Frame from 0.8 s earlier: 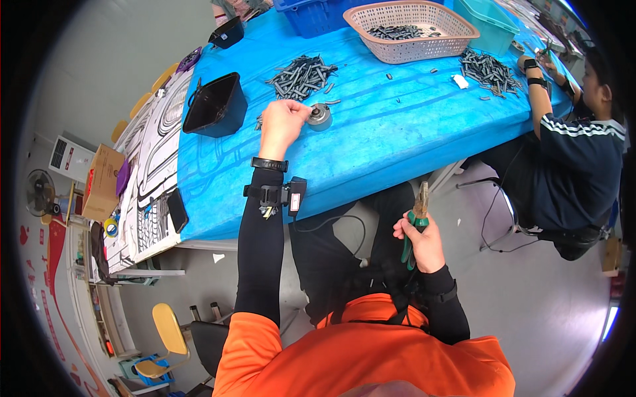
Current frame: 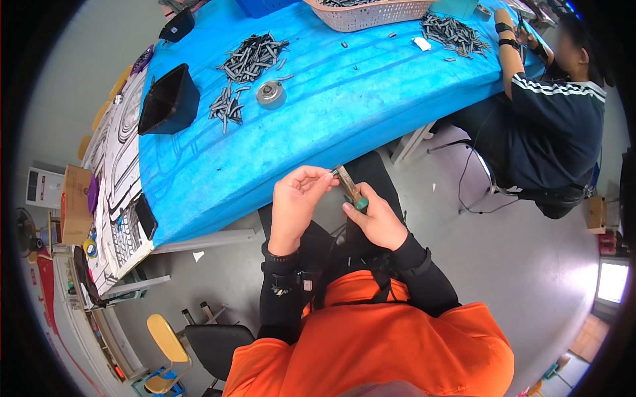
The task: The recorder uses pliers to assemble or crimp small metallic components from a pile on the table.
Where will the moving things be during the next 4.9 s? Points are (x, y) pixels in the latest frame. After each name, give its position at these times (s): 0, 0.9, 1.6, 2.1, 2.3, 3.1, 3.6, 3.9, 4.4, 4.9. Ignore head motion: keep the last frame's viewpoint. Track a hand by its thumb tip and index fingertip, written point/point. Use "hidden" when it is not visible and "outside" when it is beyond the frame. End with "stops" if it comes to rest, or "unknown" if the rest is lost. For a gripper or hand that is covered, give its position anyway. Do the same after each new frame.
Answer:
green-handled pliers: (354, 195) (411, 185) (403, 188) (409, 192) (409, 189) (410, 190) (383, 192) stops
small gray tube piece: hidden hidden hidden hidden hidden hidden (331, 191) (353, 206) stops
left hand: (328, 175)/(330, 172) (340, 24)/(325, 21) (145, 393)/outside outside unknown
right hand: (345, 205)/(351, 195) (397, 185)/(399, 183) (393, 193)/(393, 186) (397, 196)/(396, 192) (395, 191)/(396, 189) (399, 189)/(398, 186) (367, 197)/(368, 190) (360, 202)/(366, 189) stops

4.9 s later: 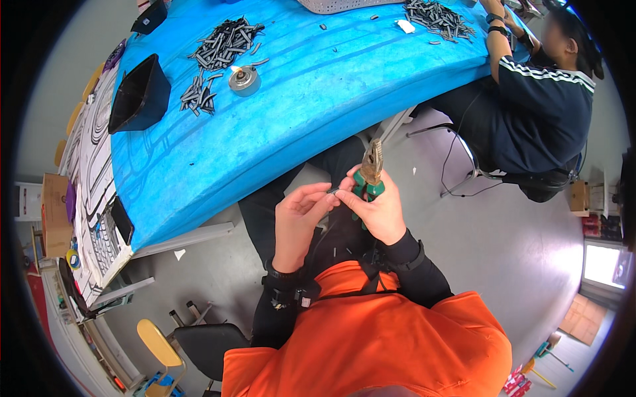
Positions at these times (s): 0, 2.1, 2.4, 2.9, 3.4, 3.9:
green-handled pliers: (370, 180) (360, 187) (359, 183) (340, 178) (344, 176) (402, 170)
small gray tube piece: (334, 193) (237, 81) (236, 81) (321, 155) (327, 152) hidden
left hand: (329, 196)/(331, 188) (235, 81)/(228, 82) (232, 85)/(226, 88) (314, 160)/(315, 157) (322, 156)/(323, 153) outside
right hand: (341, 192)/(351, 173) (353, 197)/(355, 192) (350, 193)/(354, 186) (331, 190)/(335, 176) (332, 188)/(339, 182) (388, 171)/(387, 166)

